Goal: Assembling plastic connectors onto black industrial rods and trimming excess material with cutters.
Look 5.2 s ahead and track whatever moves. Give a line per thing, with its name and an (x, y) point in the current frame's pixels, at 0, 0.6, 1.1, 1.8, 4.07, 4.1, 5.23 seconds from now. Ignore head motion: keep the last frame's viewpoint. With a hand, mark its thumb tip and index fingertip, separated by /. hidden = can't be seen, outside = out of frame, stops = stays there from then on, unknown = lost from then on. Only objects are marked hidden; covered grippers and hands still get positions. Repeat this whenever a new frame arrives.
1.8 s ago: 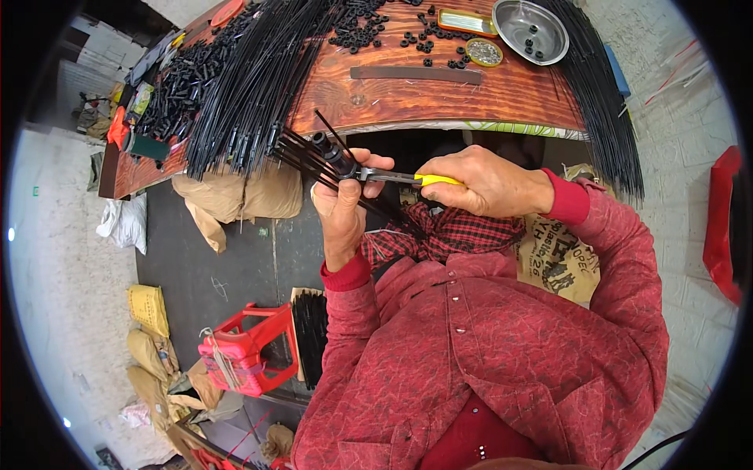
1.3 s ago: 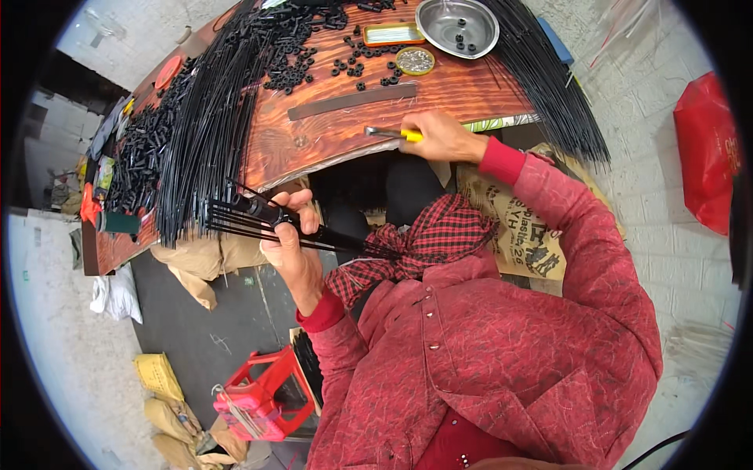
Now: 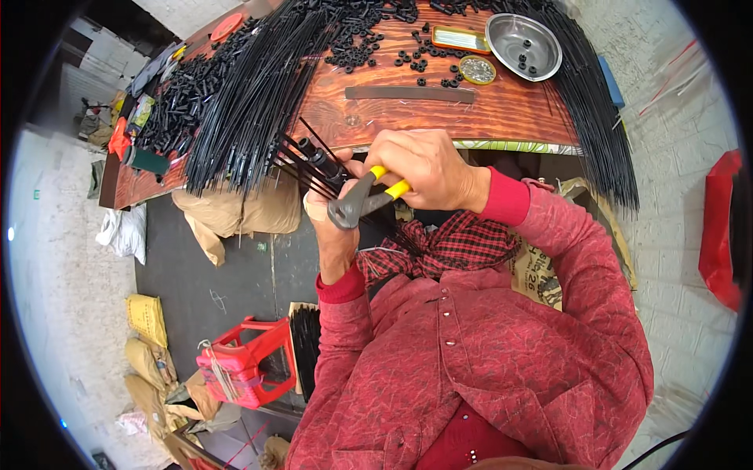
yellow-handled end cutters: (387, 183) (390, 195) (405, 176) (388, 195) (386, 157) (386, 157) (413, 159)
left hand: (358, 178)/(345, 154) (365, 187)/(349, 164) (365, 185)/(346, 164) (365, 180)/(349, 170) (361, 183)/(350, 150) stops
right hand: (383, 176)/(380, 163) (384, 190)/(378, 176) (387, 188)/(383, 170) (392, 182)/(389, 171) (366, 173)/(365, 168) (366, 172)/(364, 167) (394, 167)/(396, 184)

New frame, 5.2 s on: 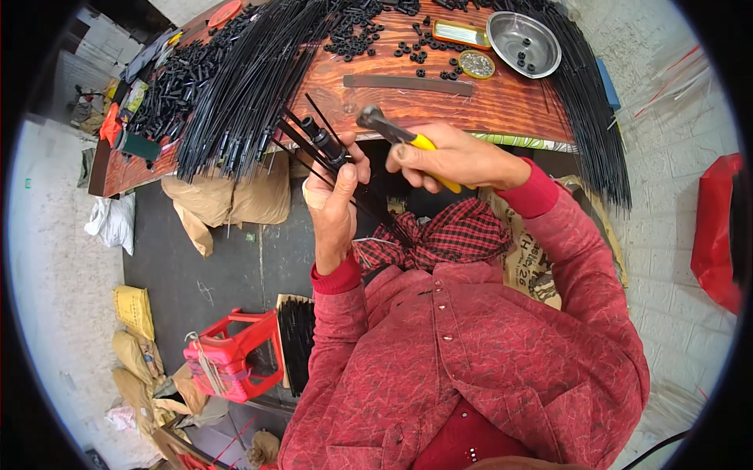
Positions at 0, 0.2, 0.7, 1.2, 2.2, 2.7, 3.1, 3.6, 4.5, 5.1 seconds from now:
yellow-handled end cutters: (414, 143) (424, 158) (421, 153) (425, 147) (406, 144) (401, 143) (400, 157) (410, 165) (408, 178) (409, 232)
bundle of black rods with plastic connector: (356, 186) (362, 184) (365, 184) (371, 181) (353, 187) (354, 187) (353, 192) (355, 190) (352, 195) (349, 201)
left hand: (352, 168)/(350, 139) (358, 163)/(354, 135) (365, 158)/(358, 132) (371, 150)/(365, 130) (327, 159)/(339, 131) (336, 161)/(346, 139) (323, 166)/(339, 141) (326, 167)/(340, 139) (325, 176)/(336, 150) (329, 195)/(341, 162)
right hand: (395, 150)/(396, 168) (411, 173)/(410, 181) (407, 168)/(418, 172) (412, 161)/(422, 169) (394, 160)/(408, 154) (398, 155)/(412, 140) (393, 168)/(410, 171) (400, 176)/(416, 187) (386, 189)/(408, 206) (392, 213)/(400, 246)

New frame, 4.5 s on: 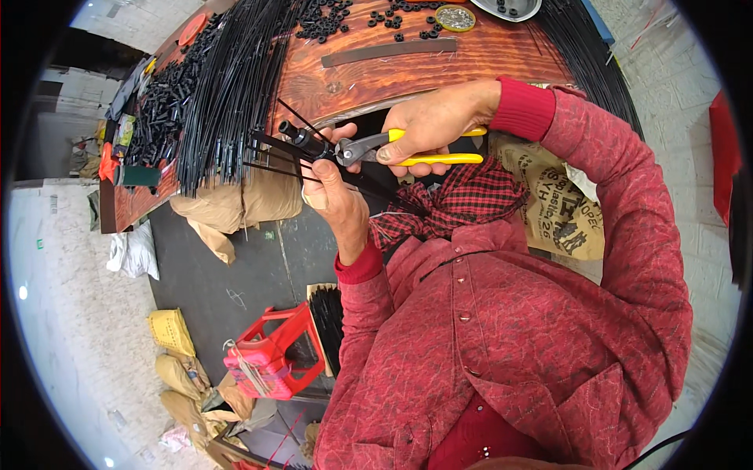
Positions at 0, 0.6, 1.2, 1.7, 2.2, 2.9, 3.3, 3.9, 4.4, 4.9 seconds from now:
yellow-handled end cutters: (402, 146) (412, 202) (429, 157) (430, 136) (422, 142) (404, 144) (447, 76) (464, 56) stops
bundle of black rods with plastic connector: (348, 174) (346, 181) (361, 172) (365, 169) (361, 173) (352, 170) (330, 170) (221, 206) (402, 141) (447, 155)
left hand: (315, 161)/(324, 132) (322, 179)/(331, 144) (333, 160)/(342, 130) (346, 154)/(350, 126) (344, 151)/(341, 127) (321, 153)/(323, 125) (298, 154)/(309, 133) (139, 184)/(158, 153) (256, 191)/(269, 179) (421, 206)/(428, 197)
right hand: (381, 161)/(409, 175) (391, 185)/(406, 218) (409, 167)/(428, 184) (412, 152)/(440, 165) (409, 158)/(434, 169) (390, 157)/(415, 170) (444, 89)/(448, 73) (432, 185)/(430, 183) (463, 125)/(422, 79) (438, 129)/(457, 176)

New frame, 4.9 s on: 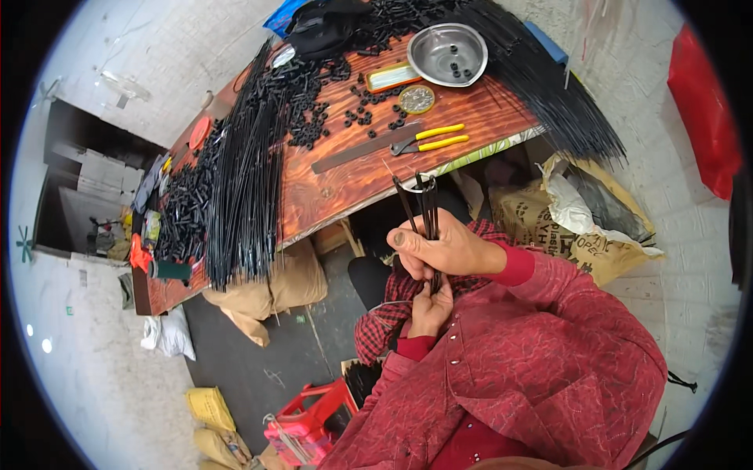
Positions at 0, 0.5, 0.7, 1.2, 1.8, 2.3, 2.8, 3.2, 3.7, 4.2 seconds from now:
bundle of black rods with plastic connector: (431, 235) (386, 248) (382, 249) (366, 252) (357, 254) (353, 262) (354, 272) (345, 273) stops
left hand: (427, 279)/(431, 270) (394, 280)/(405, 291) (337, 236)/(317, 213) (330, 228)/(300, 204) (323, 237)/(295, 217) (314, 247)/(288, 229) (315, 267)/(289, 249) (306, 258)/(278, 248) (301, 262)/(278, 245) (301, 260)/(277, 241)
right hand: (392, 235)/(420, 265) (356, 240)/(382, 265) (348, 244)/(371, 263) (352, 270)/(358, 238) (346, 236)/(355, 240) (335, 240)/(348, 256) (343, 260)/(350, 261) (333, 259)/(344, 260) (329, 246)/(339, 252) (328, 248)/(341, 251)

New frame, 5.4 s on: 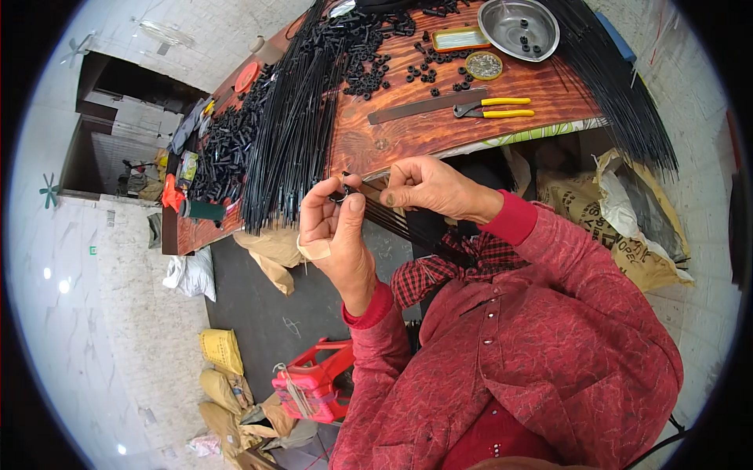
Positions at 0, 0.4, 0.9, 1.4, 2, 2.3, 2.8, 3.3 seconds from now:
bundle of black rods with plastic connector: (398, 221) (396, 219) (398, 221) (399, 218) (398, 212) (401, 211) (406, 207) (407, 204)
left hand: (355, 196)/(332, 178) (356, 198)/(334, 179) (358, 197)/(333, 181) (368, 198)/(341, 178) (368, 190)/(344, 181) (370, 190)/(333, 159) (380, 193)/(350, 160) (386, 193)/(353, 166)
right hand: (382, 199)/(396, 200) (384, 198)/(400, 201) (388, 208)/(404, 205) (380, 199)/(385, 200) (379, 187)/(384, 186) (383, 200)/(380, 191) (391, 183)/(399, 189) (394, 191)/(394, 186)

